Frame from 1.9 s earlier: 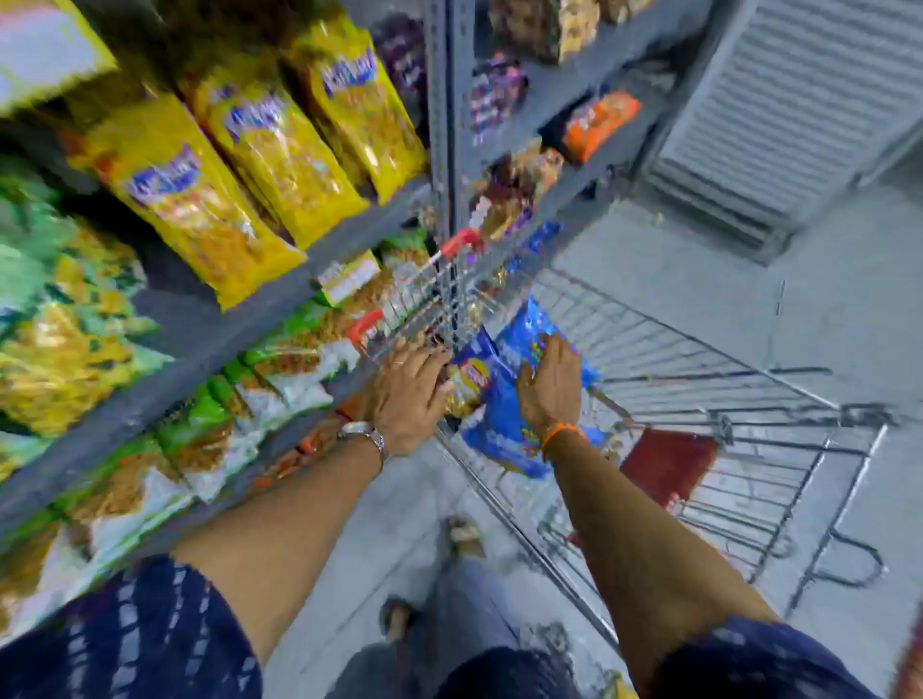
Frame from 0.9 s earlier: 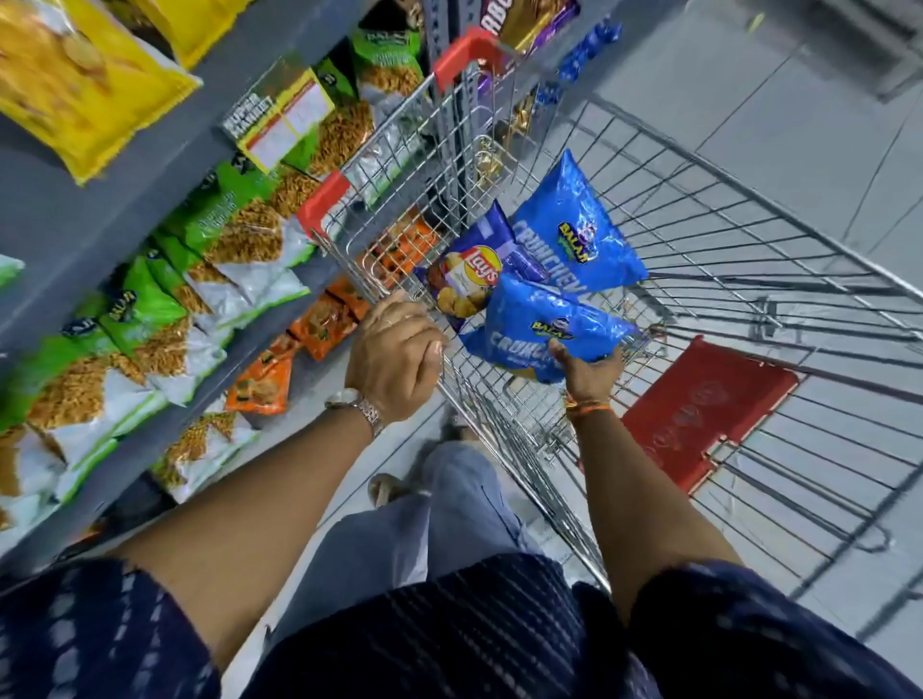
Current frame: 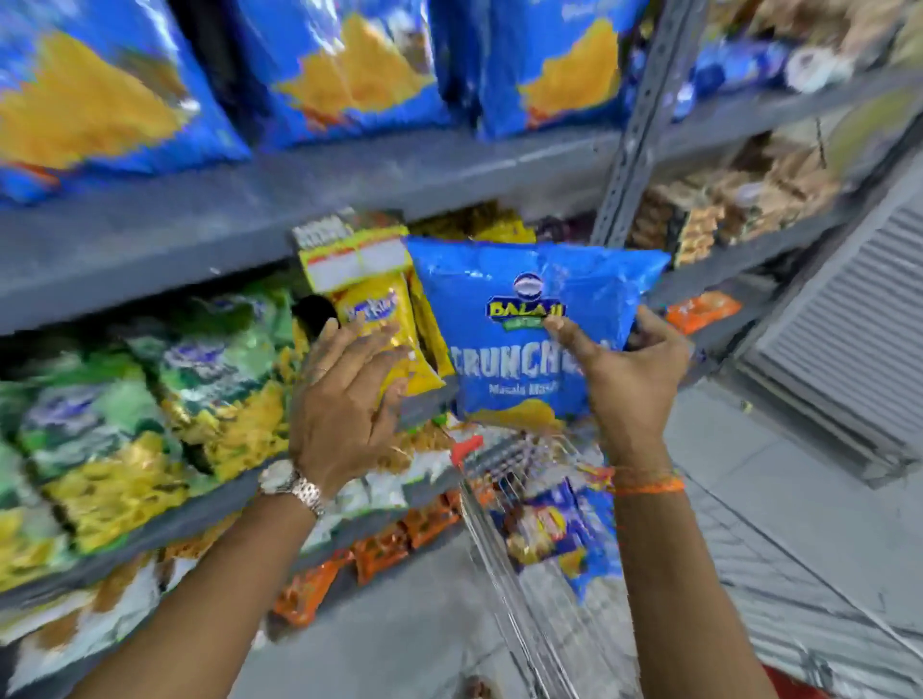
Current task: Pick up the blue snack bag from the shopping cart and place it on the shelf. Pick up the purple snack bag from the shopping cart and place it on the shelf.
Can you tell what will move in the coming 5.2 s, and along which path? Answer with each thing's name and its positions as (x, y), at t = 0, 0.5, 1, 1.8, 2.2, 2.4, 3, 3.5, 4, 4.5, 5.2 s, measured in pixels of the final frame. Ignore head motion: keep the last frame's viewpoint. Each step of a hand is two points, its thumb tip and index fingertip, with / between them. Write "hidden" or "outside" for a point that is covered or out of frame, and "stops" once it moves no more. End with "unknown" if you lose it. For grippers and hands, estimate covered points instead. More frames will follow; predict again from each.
blue Balaji Crunchem snack bag: (531, 336) outside (351, 25) (367, 22) stops
purple Lay's chips bag: (541, 529) (541, 529) (541, 529) (541, 529) (541, 529) (541, 529) (543, 515) (557, 411) (223, 204) outside outside
left hand: (396, 371)/(401, 346) (160, 262)/(139, 221) (163, 265)/(146, 220) (413, 372)/(416, 329) (525, 505)/(528, 480) (518, 528)/(521, 505) (512, 521)/(501, 539) (480, 465)/(479, 472) outside/(27, 361) outside outside
right hand: (548, 324)/(573, 303) outside outside (606, 229)/(644, 231) (587, 518)/(612, 521) (551, 549)/(566, 556) (539, 537)/(546, 540) (559, 434)/(566, 423) (255, 250)/(249, 229) outside outside

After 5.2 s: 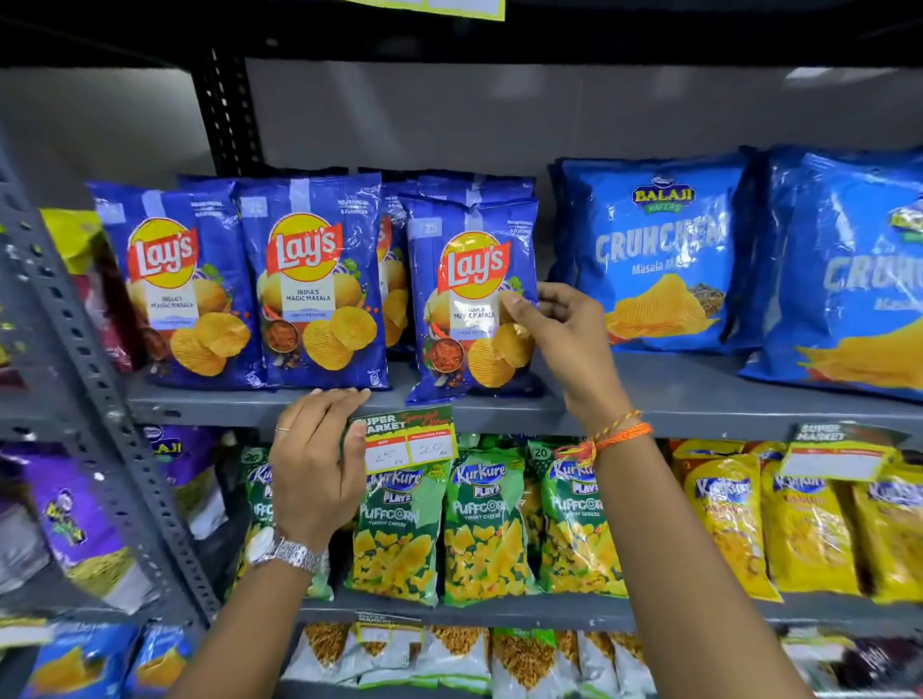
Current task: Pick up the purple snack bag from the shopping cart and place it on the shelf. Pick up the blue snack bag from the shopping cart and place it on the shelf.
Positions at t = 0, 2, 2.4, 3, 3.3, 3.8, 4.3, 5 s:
blue Balaji Crunchem snack bag: (858, 277) (858, 277) (858, 277) (858, 277) (858, 277) (858, 277) (858, 277) (884, 284)
blue Balaji Crunchem snack bag: hidden outside outside outside (790, 261) (689, 277) (692, 284) (692, 284)
left hand: (348, 412)/(358, 391) outside outside (688, 451)/(669, 413) (600, 431)/(579, 402) (593, 436)/(574, 404) (674, 438)/(664, 407) (672, 440)/(665, 407)
right hand: (509, 297)/(515, 295) outside outside outside (800, 273)/(830, 265) (715, 281)/(721, 269) outside (922, 327)/outside

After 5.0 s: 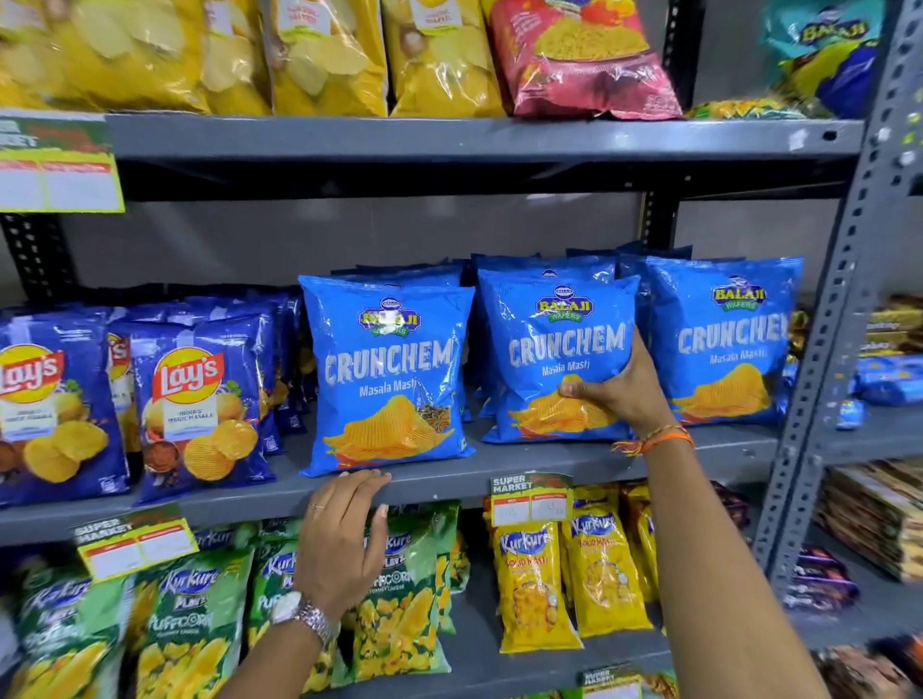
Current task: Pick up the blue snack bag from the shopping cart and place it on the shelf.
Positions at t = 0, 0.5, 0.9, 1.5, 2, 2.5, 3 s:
left hand: (379, 506)/(383, 477) (364, 510)/(372, 480) (352, 511)/(365, 480) (351, 510)/(364, 480) (127, 516)/(142, 482) (71, 528)/(94, 501) (69, 530)/(95, 499)
right hand: (563, 389)/(595, 327) (531, 369)/(609, 338) (394, 403)/(455, 314) (395, 388)/(450, 305) (305, 383)/(367, 322) (161, 469)/(215, 361) (158, 462)/(204, 371)

